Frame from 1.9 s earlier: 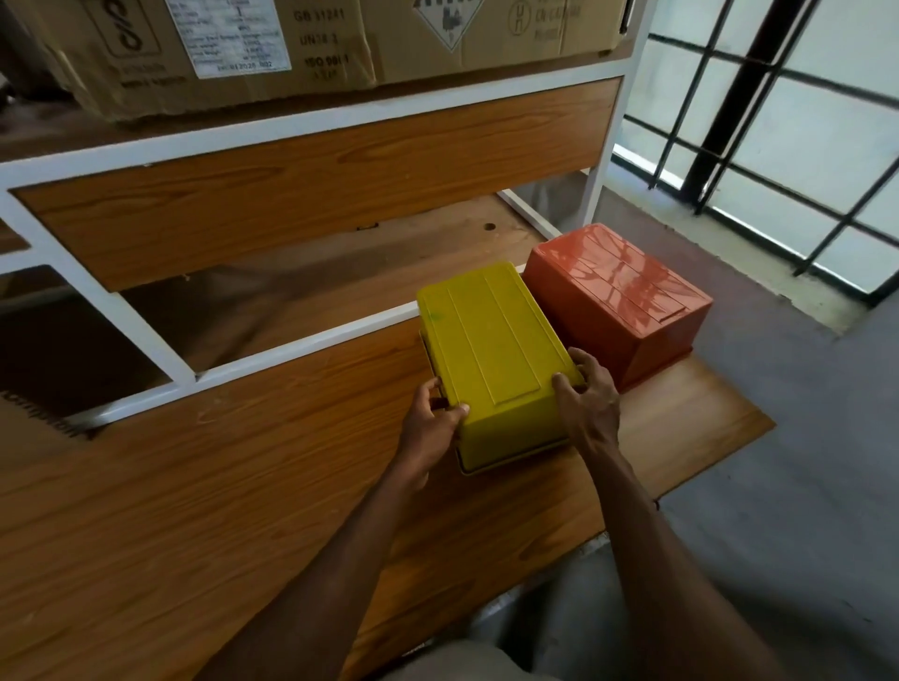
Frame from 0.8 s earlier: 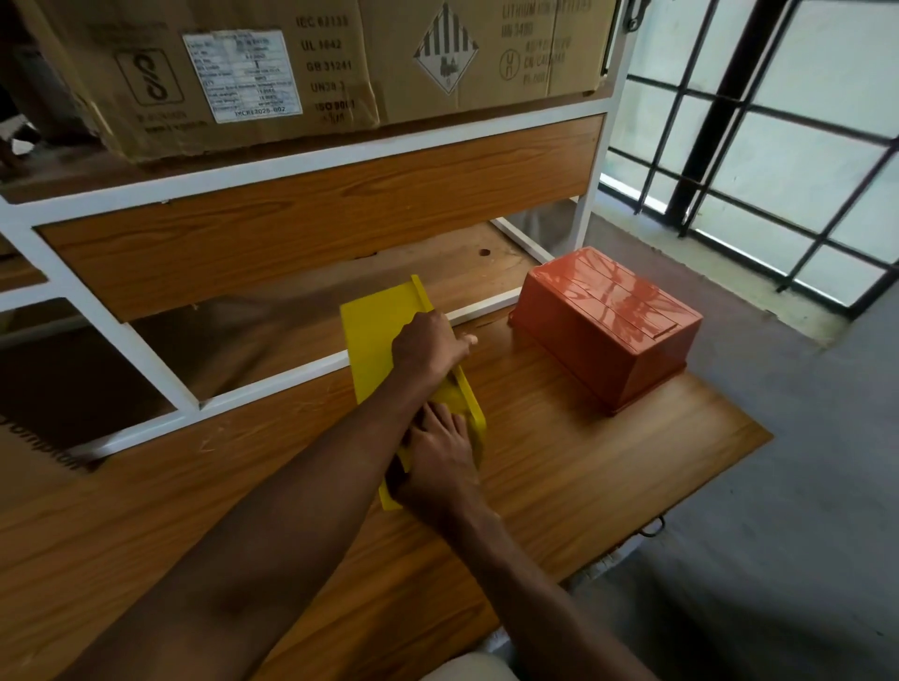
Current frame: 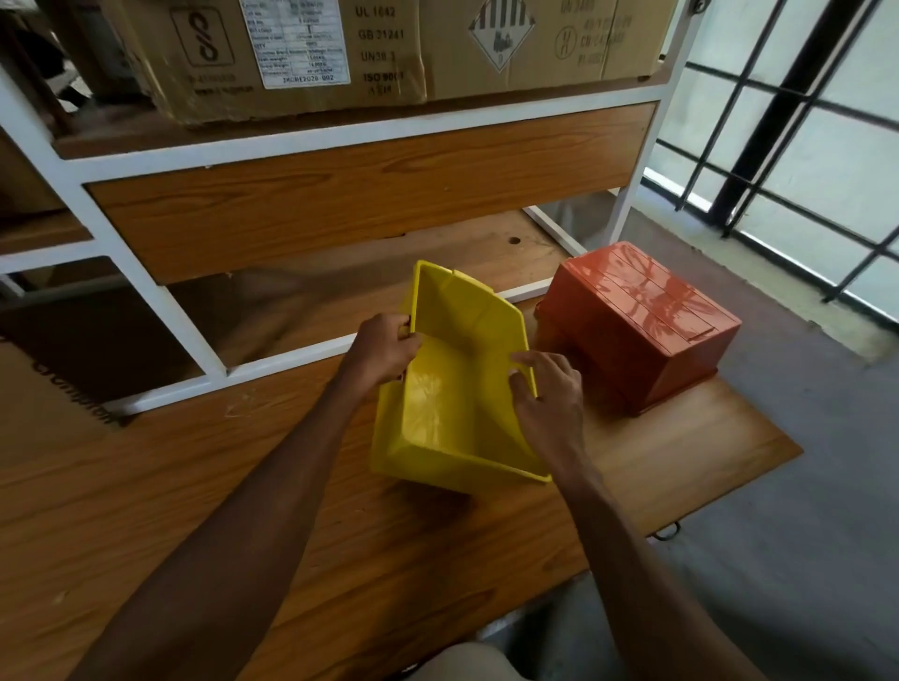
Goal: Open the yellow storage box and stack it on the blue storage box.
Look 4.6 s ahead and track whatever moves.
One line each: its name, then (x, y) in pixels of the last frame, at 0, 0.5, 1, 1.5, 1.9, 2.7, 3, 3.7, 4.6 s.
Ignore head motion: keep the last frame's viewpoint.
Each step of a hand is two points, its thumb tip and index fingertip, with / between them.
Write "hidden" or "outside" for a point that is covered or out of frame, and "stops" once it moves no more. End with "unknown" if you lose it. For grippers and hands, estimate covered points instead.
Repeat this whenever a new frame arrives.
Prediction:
yellow plastic storage box: (459, 382) (454, 409) (448, 412) (404, 429) (251, 559) outside outside outside hidden
left hand: (416, 336)/(419, 340) (384, 386)/(376, 371) (367, 391)/(362, 382) (309, 454)/(305, 440) (97, 662)/(117, 633) outside outside outside unknown
right hand: (513, 375)/(510, 360) (524, 391)/(517, 393) (517, 387)/(511, 386) (476, 386)/(464, 386) (327, 466)/(313, 466) outside outside outside unknown

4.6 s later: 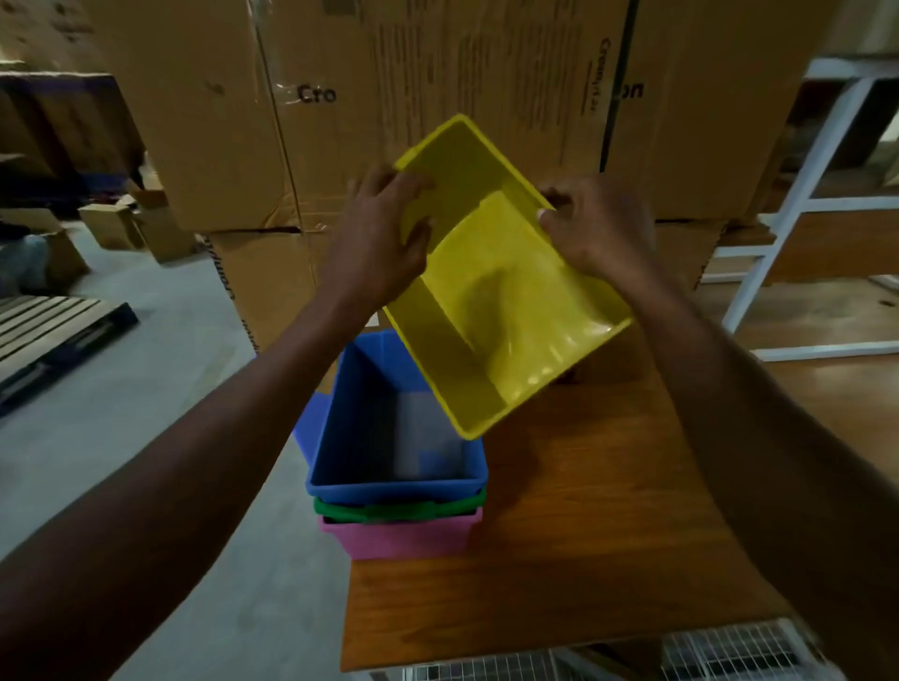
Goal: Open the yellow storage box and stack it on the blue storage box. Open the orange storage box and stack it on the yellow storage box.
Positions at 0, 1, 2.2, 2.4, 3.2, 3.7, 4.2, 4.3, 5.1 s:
yellow plastic storage box: (492, 278) (448, 298) (416, 380) (419, 392) (421, 401) (422, 403) (419, 418) stops
left hand: (427, 225)/(427, 185) (363, 225)/(358, 238) (308, 337)/(321, 358) (311, 355)/(326, 373) (316, 368)/(339, 382) (326, 364)/(327, 362) (404, 329)/(412, 330) (445, 335)/(455, 340) (755, 579)/(768, 586)
right hand: (533, 208)/(530, 192) (526, 236)/(546, 208) (466, 332)/(455, 339) (466, 345)/(458, 351) (471, 361)/(461, 362) (473, 366)/(468, 367) (546, 390)/(539, 394) (579, 412)/(570, 416) (883, 668)/(872, 661)

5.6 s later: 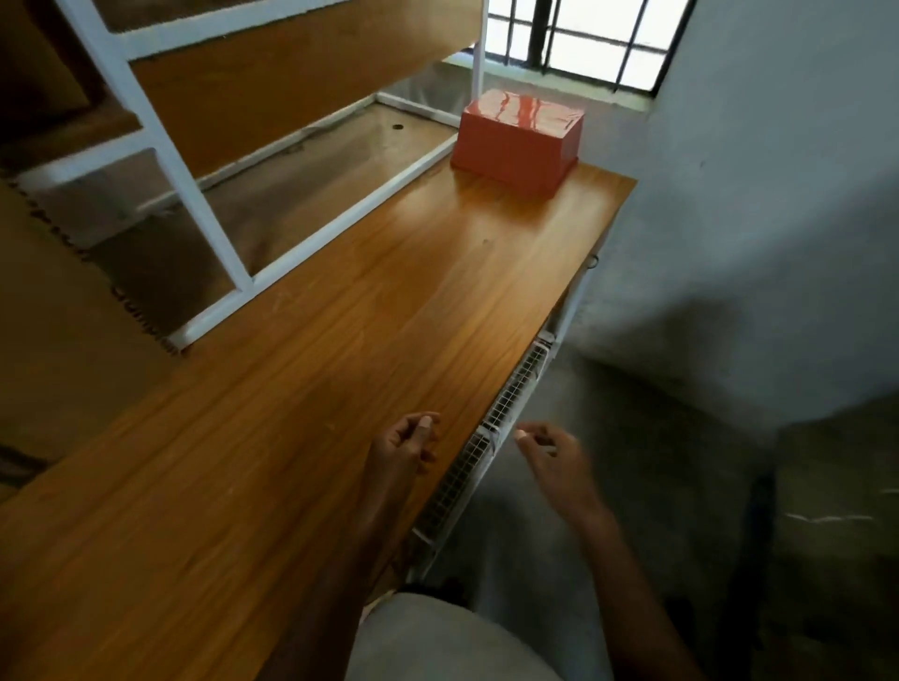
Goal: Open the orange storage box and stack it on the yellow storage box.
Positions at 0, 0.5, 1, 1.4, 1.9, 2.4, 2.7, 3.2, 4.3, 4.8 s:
orange plastic storage box: (518, 139) (518, 139) (518, 139) (518, 139) (519, 147) (521, 153) (525, 145) (555, 118) (524, 167) (527, 168)
left hand: (426, 420)/(442, 419) (548, 262)/(557, 266) (548, 186)/(553, 188) (545, 134)/(539, 136) (554, 120)/(512, 129) (541, 134)/(507, 139) (514, 127)/(485, 130) (520, 123)/(514, 123) (513, 142)/(503, 150) (511, 140)/(496, 147)
right hand: (518, 432)/(512, 428) (605, 281)/(600, 278) (591, 177)/(585, 184) (590, 145)/(581, 160) (590, 124)/(575, 147) (582, 136)/(575, 152) (590, 118)/(589, 121) (589, 93)/(590, 96) (560, 110)/(555, 109) (570, 121)/(558, 124)

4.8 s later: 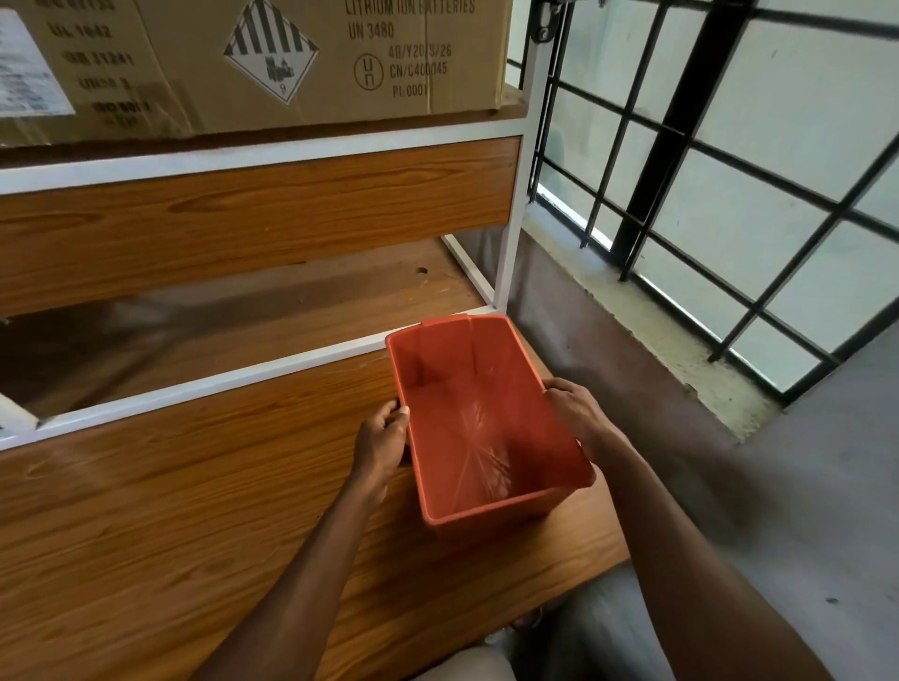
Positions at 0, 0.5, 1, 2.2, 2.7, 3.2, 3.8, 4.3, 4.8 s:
orange plastic storage box: (483, 421) (434, 421) (170, 581) outside outside outside hidden hidden hidden
left hand: (404, 404)/(398, 394) (336, 415)/(326, 401) outside unknown
right hand: (550, 402)/(532, 395) (514, 388)/(494, 388) (253, 495)/(237, 495) outside outside unknown

